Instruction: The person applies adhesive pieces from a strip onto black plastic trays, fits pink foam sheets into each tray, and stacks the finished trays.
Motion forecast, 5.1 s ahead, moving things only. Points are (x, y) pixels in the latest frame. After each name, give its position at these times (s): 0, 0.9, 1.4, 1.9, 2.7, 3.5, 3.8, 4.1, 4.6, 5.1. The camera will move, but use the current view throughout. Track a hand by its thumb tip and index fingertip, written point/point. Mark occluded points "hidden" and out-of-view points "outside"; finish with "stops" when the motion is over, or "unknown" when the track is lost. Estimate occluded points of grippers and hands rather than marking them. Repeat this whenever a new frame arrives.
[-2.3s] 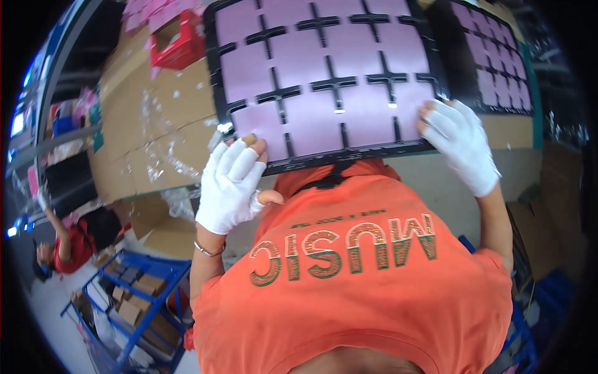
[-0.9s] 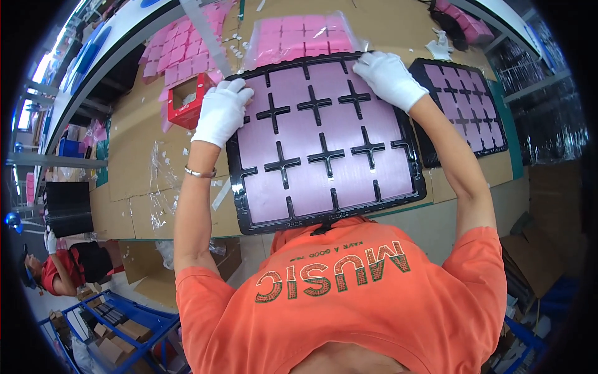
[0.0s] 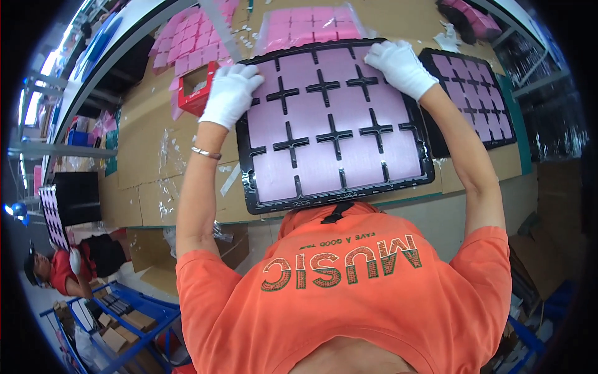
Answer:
black plastic tray lined with pink foam: (329, 120) (355, 95) (497, 136) (468, 106) (465, 100) stops
white strip of adhesive pieces: (220, 26) (220, 26) (220, 26) (220, 26) (220, 26) (228, 24) (207, 45) (214, 63) (232, 80) (240, 80)
left hand: (249, 86)/(257, 79) (216, 103)/(220, 96) (465, 102)/(464, 100) (427, 102)/(427, 103) (433, 112)/(430, 111) (237, 61)/(240, 52) (205, 67)/(214, 58) (200, 74)/(216, 61) (252, 137)/(255, 129) (258, 134)/(253, 129)
right hand: (384, 61)/(373, 57) (500, 88)/(490, 80) (531, 165)/(527, 160) (507, 115)/(503, 108) (502, 97)/(500, 95) (325, 36)/(321, 28) (234, 88)/(237, 75) (236, 101)/(241, 101) (247, 116)/(259, 121) (259, 124)/(269, 129)

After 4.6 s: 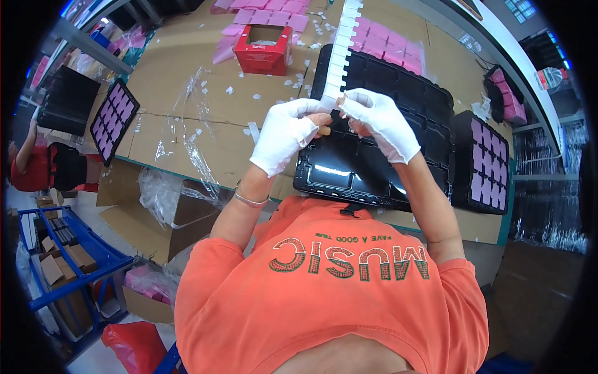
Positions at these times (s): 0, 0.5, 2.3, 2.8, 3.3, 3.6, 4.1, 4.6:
white strip of adhesive pieces: (340, 56) (344, 61) (336, 52) (319, 64) (335, 65) (343, 61) (330, 44) (332, 38)
small white adhesive piece: (330, 101) (336, 106) hidden (345, 74) stops
small white adhesive piece: hidden hidden (326, 95) (333, 156) stops
small white adhesive piece: hidden hidden hidden hidden hidden (336, 90) (430, 82) (438, 106)
left hand: (327, 116)/(328, 110) (332, 116)/(327, 110) (322, 113)/(319, 105) (311, 99)/(309, 92) (323, 107)/(327, 106) (333, 110)/(333, 105) (317, 98)/(315, 89) (314, 89)/(317, 89)
right hand: (339, 95)/(338, 105) (340, 108)/(340, 116) (333, 95)/(336, 106) (343, 155)/(352, 151) (363, 134)/(359, 127) (343, 90)/(341, 94) (435, 85)/(433, 91) (446, 108)/(443, 103)

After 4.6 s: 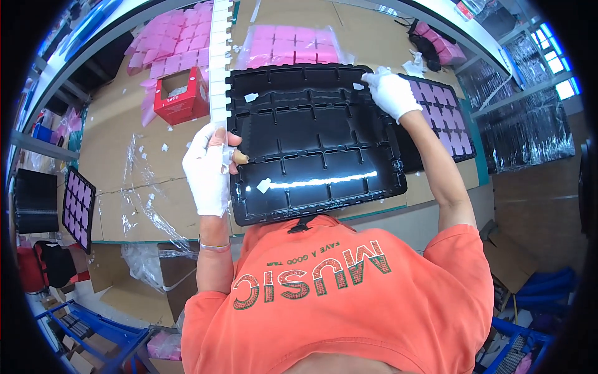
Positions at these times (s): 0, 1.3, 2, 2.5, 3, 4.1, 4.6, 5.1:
white strip of adhesive pieces: (220, 70) (221, 100) stops
small white adhesive piece: (250, 97) (250, 97) (250, 97) (250, 97) (250, 97) hidden (233, 110) hidden
small white adhesive piece: hidden (374, 148) hidden hidden (378, 164) stops
left hand: (219, 127)/(225, 125) (216, 147)/(202, 129) (289, 207)/(259, 184) (275, 198)/(248, 181) (263, 193)/(256, 186) (240, 100)/(235, 101) (234, 97)/(228, 102) (239, 93)/(228, 99)
right hand: (370, 82)/(366, 78) (374, 145)/(380, 150) (396, 171)/(375, 158) (391, 171)/(369, 154) (403, 175)/(393, 169) (392, 166)/(383, 156) stops

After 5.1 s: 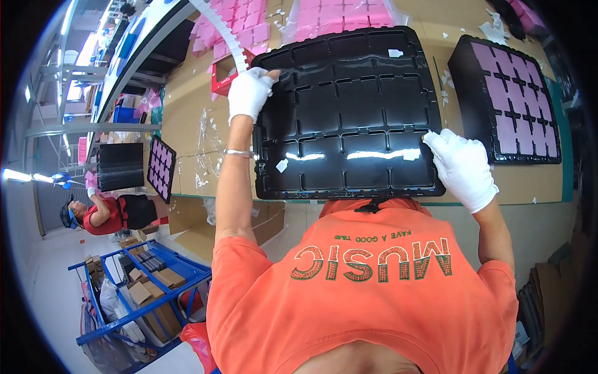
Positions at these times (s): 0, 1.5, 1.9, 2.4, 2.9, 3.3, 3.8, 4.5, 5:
small white adhesive piece: (282, 165) hidden hidden (270, 173) hidden hidden hidden hidden hidden
left hand: (274, 73)/(268, 79) (283, 160)/(280, 159) (284, 159)/(281, 161) (268, 173)/(266, 172) (386, 155)/(390, 144) (402, 151)/(410, 154) (400, 151)/(410, 152) (368, 89)/(368, 80) (393, 54)/(388, 51)
right hand: (439, 152)/(431, 139) (433, 156)/(424, 145) (432, 156)/(424, 144) (436, 156)/(427, 142) (463, 165)/(459, 149) (461, 175)/(459, 157) (458, 171)/(457, 156) (461, 175)/(460, 157) (458, 169)/(457, 152)

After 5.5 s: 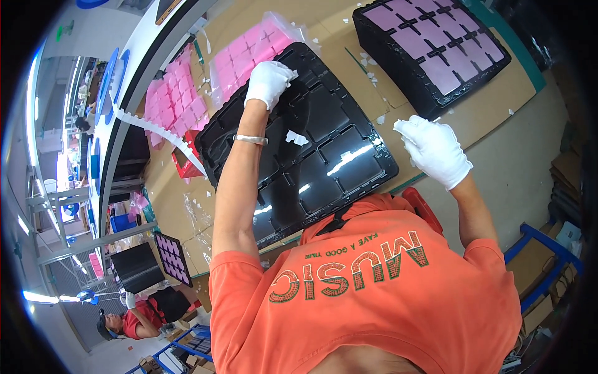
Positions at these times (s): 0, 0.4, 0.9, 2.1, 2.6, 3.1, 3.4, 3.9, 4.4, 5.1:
small white adhesive piece: (292, 75) hidden hidden hidden hidden hidden (276, 71) (196, 149) hidden hidden
left hand: (287, 76)/(292, 75) (290, 72)/(298, 62) (291, 76)/(294, 71) (297, 71)/(298, 62) (293, 74)/(299, 67) (284, 76)/(295, 68) (268, 72)/(271, 64) (197, 151)/(198, 147) (173, 175)/(174, 171) (170, 154)/(163, 151)
right hand: (408, 138)/(399, 126) (406, 139)/(397, 124) (410, 138)/(401, 123) (409, 140)/(401, 126) (408, 140)/(400, 128) (408, 140)/(400, 127) (399, 132)/(391, 118) (309, 135)/(303, 131) (255, 122)/(261, 119) (186, 155)/(185, 150)

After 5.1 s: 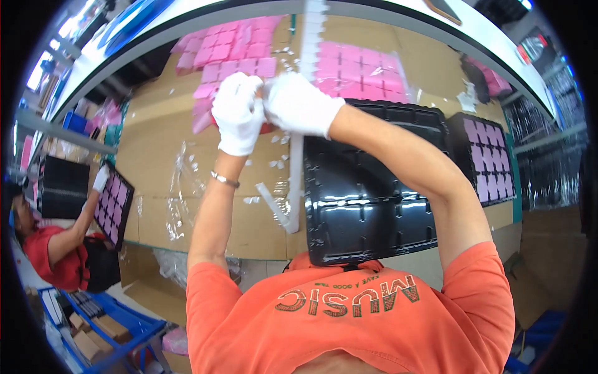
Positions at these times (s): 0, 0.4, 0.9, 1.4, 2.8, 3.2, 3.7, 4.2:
pink foam sheet with cross slots: hidden (360, 78) (360, 78) (357, 76) (387, 77) (393, 60) (412, 125) (408, 169)
left hand: (257, 89)/(260, 78) (347, 85)/(358, 84) (327, 115)/(330, 98) (324, 100)/(323, 89) (342, 87)/(332, 66) (353, 66)/(345, 51) (325, 149)/(342, 138) (318, 220)/(336, 214)
right hand: (277, 106)/(278, 100) (435, 91)/(428, 84) (398, 112)/(396, 98) (399, 94)/(397, 89) (443, 80)/(435, 79) (443, 45)/(434, 45) (466, 150)/(461, 144) (451, 218)/(454, 214)

